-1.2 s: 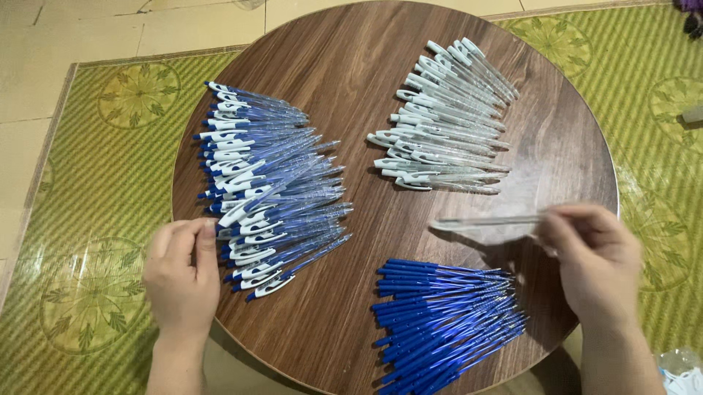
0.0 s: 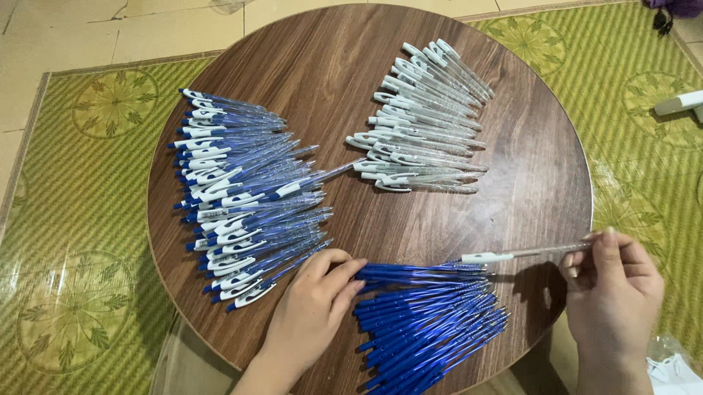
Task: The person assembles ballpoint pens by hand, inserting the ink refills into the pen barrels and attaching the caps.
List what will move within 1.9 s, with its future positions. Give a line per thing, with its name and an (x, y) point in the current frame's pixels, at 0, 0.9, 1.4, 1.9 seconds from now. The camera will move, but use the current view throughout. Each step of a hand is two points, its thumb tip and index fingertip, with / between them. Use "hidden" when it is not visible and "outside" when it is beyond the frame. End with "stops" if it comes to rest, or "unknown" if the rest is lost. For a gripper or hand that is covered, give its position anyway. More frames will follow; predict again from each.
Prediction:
clear pen barrel with white clip: (527, 252) (513, 264) (495, 267) (500, 277)
blue ink refill: hidden (408, 294) (412, 289) (376, 301)
left hand: (360, 282)/(365, 260) (361, 284)/(353, 283) (347, 305)/(348, 290) (315, 318)/(311, 307)
right hand: (604, 234)/(597, 244) (575, 234)/(567, 248) (558, 240)/(549, 257) (577, 245)/(567, 259)

